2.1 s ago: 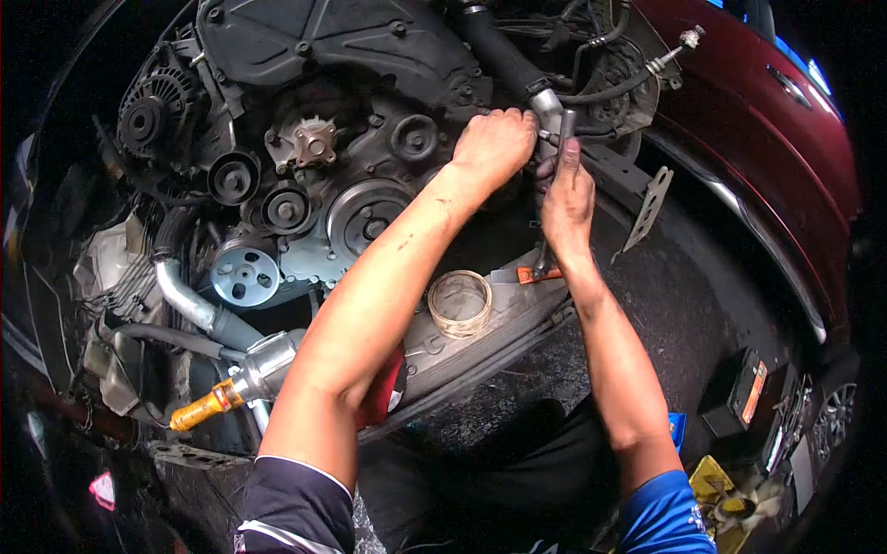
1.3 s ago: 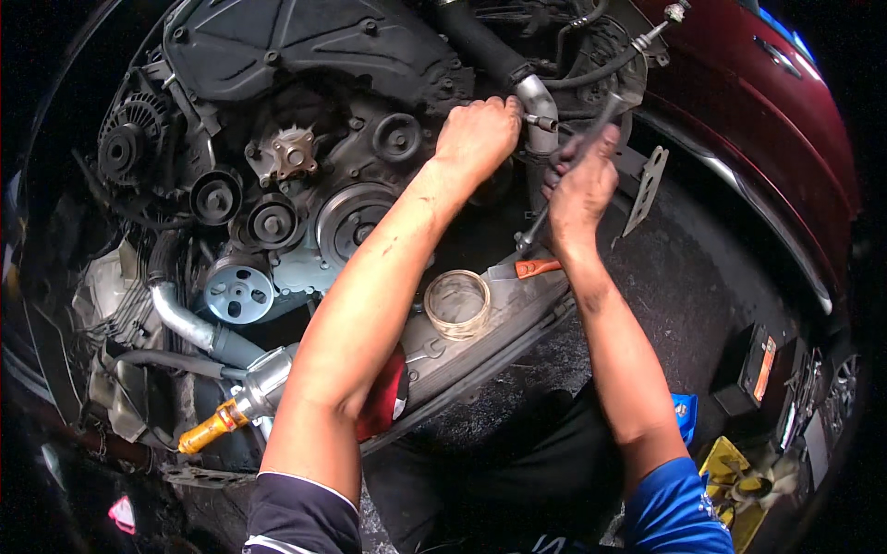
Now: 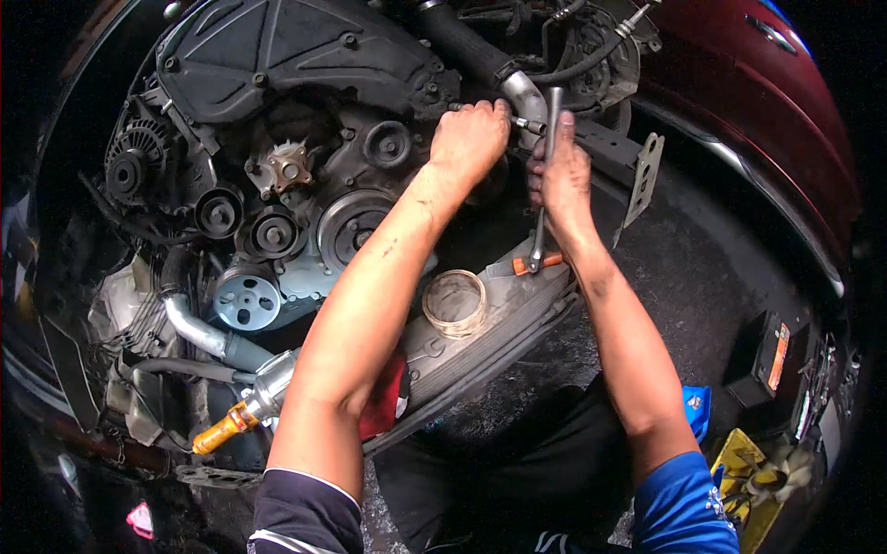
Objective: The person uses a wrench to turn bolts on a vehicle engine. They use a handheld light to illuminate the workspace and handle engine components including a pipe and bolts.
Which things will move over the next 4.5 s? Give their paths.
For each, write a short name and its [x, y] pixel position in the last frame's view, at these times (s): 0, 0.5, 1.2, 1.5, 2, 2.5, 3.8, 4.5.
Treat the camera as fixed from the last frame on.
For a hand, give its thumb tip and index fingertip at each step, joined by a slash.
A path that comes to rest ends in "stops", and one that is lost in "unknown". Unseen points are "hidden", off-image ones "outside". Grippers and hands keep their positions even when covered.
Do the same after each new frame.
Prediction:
long steel ratchet wrench: [547, 173] [546, 172] [524, 213] [474, 144] [559, 58] [621, 59] [573, 54] [534, 40]
socket extension bar: [510, 120] [495, 120] [490, 117] [499, 125] [500, 123] [501, 122] [497, 123] [495, 110]
left hand: [495, 122]/[491, 114] [507, 160]/[484, 135] [541, 246]/[514, 251] [508, 192]/[494, 202] [590, 58]/[545, 65] [516, 139]/[505, 115] outside/[543, 3] outside
right hand: [570, 119]/[534, 160] [529, 131]/[528, 128] [596, 117]/[517, 110] [563, 118]/[511, 115] [558, 120]/[545, 101] [568, 113]/[554, 126] [546, 113]/[544, 104] [515, 71]/[518, 98]

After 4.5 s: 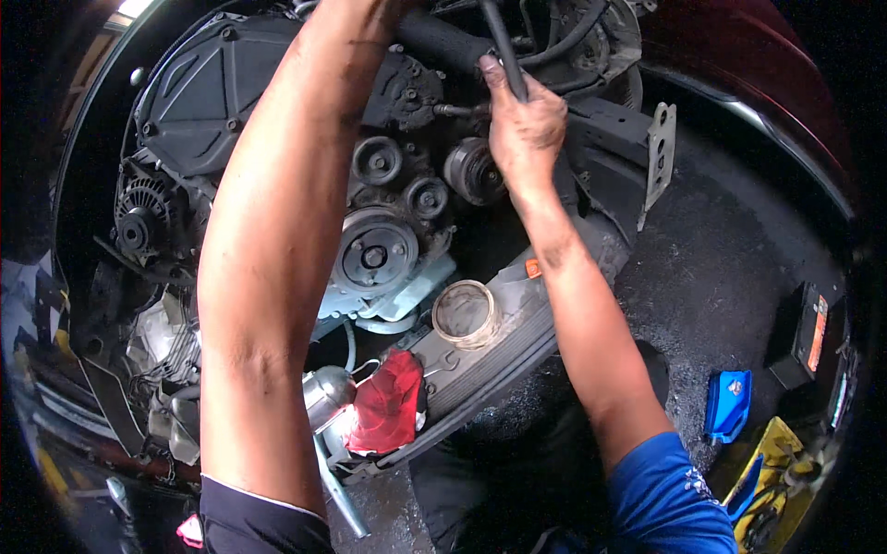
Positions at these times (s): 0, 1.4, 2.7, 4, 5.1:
long steel ratchet wrench: [495, 25] [504, 33] [397, 92] [484, 222] [447, 210]
socket extension bar: [471, 111] [476, 117] [458, 109] [474, 117] [474, 131]
left hand: outside outside [259, 64]/[311, 64] [478, 280]/[454, 301] [513, 184]/[488, 195]
right hand: [481, 64]/[496, 92] [513, 82]/[512, 85] [471, 75]/[490, 72] [510, 111]/[494, 104] [510, 131]/[493, 128]

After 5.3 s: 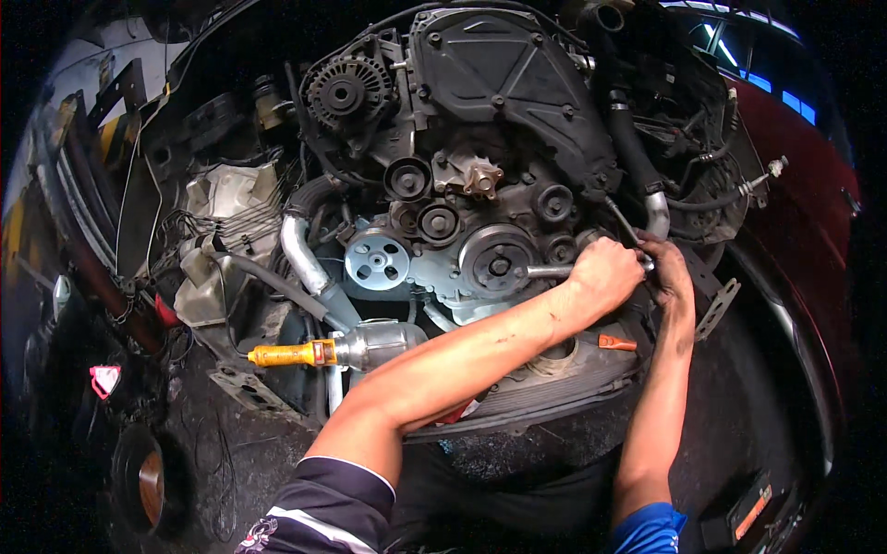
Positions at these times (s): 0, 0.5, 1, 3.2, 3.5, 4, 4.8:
long steel ratchet wrench: [588, 269] [581, 276] [589, 299] [576, 276] [575, 346] [480, 485] [446, 374]
socket extension bar: [625, 226] [621, 225] [624, 223] [618, 220] [622, 219] [640, 216] [640, 215]
left hand: [631, 277]/[619, 277] [645, 282]/[624, 274] [632, 286]/[625, 286] [656, 284]/[631, 279] [651, 352]/[630, 347] [556, 490]/[525, 483] [510, 349]/[483, 344]
right hand: [640, 240]/[630, 230] [639, 236]/[629, 229] [635, 228]/[625, 227] [625, 221]/[620, 228] [617, 211]/[614, 218] [655, 212]/[649, 210] [649, 216]/[658, 208]

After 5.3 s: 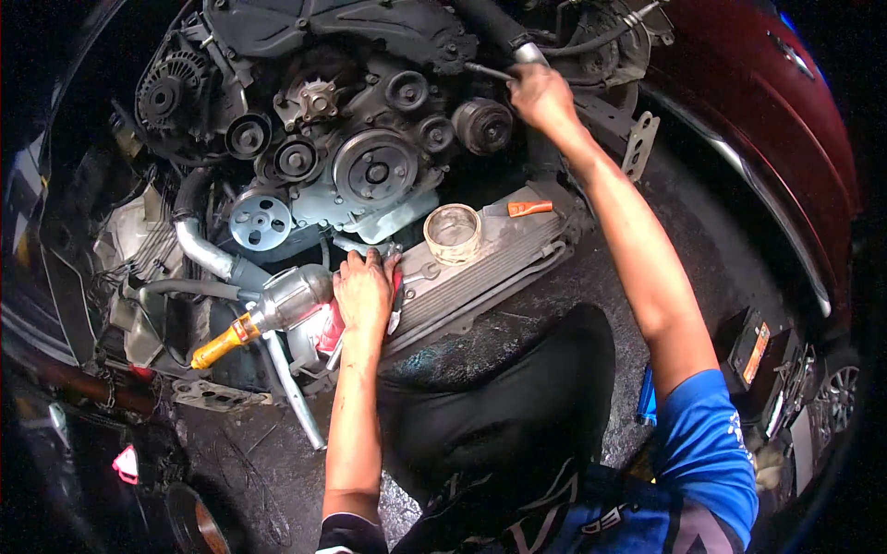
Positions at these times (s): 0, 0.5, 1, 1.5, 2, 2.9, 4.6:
long steel ratchet wrench: [360, 307] [358, 308] [326, 312] [355, 301] [360, 304] stops
right hand: [505, 82]/[507, 78] [504, 79]/[503, 87] [491, 79]/[497, 71] [497, 95]/[503, 102] [509, 76]/[504, 92] [501, 77]/[498, 83] [514, 84]/[517, 82]

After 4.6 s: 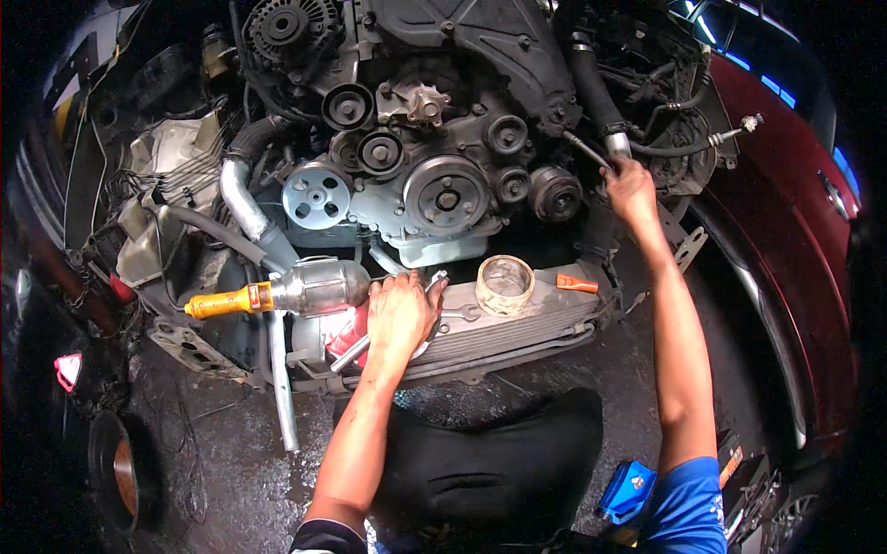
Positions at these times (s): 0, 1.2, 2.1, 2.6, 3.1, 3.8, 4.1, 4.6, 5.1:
right hand: [600, 165]/[602, 164] [605, 163]/[598, 165] [588, 159]/[599, 158] [564, 134]/[555, 145] [574, 131]/[574, 141] [581, 132]/[575, 135] [570, 128]/[570, 134] [582, 129]/[575, 134] [574, 128]/[568, 131]

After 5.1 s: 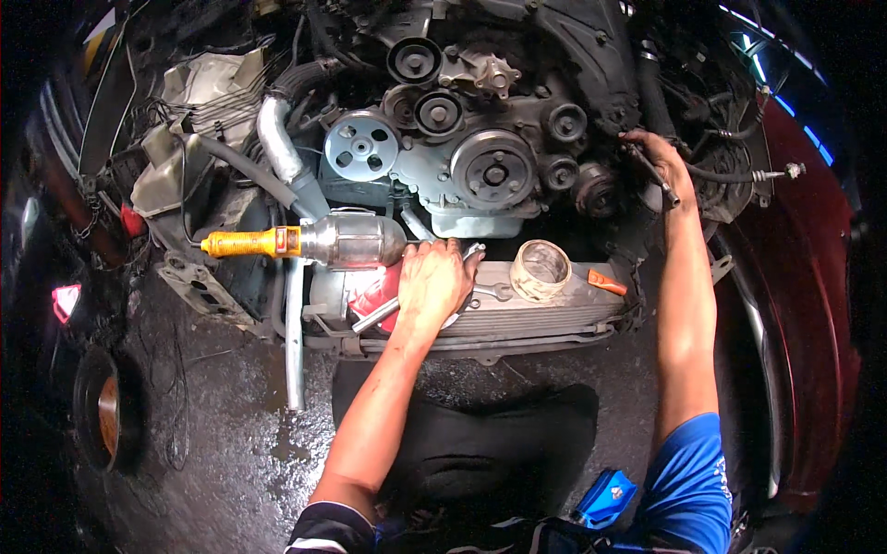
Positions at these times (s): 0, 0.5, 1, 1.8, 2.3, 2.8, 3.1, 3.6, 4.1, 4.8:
socket extension bar: [651, 169] [658, 175] [659, 176] [626, 314] [595, 372] [589, 399] [586, 404] [580, 408] [572, 409] [570, 411]
small steel bolt: hidden hidden hidden [596, 230] [567, 299] [567, 330] [561, 338] [557, 342] [564, 350] hidden
small steel bolt: hidden hidden hidden hidden hidden [550, 336] [550, 341] [549, 350] [553, 358] hidden
left hand: [478, 256]/[448, 251] [483, 256]/[456, 251] [484, 256]/[458, 250] [468, 241]/[448, 240] [507, 272]/[556, 287] [538, 301]/[564, 304] [563, 337]/[569, 326] [552, 331]/[567, 325] [549, 333]/[574, 329] [594, 280]/[597, 271]
right hand: [631, 133]/[624, 134] [635, 133]/[629, 138] [632, 133]/[629, 137] [614, 260]/[604, 245] [589, 332]/[571, 318] [583, 357]/[570, 351] [581, 358]/[560, 353] [570, 365]/[568, 351] [560, 368]/[563, 355] [586, 362]/[579, 352]

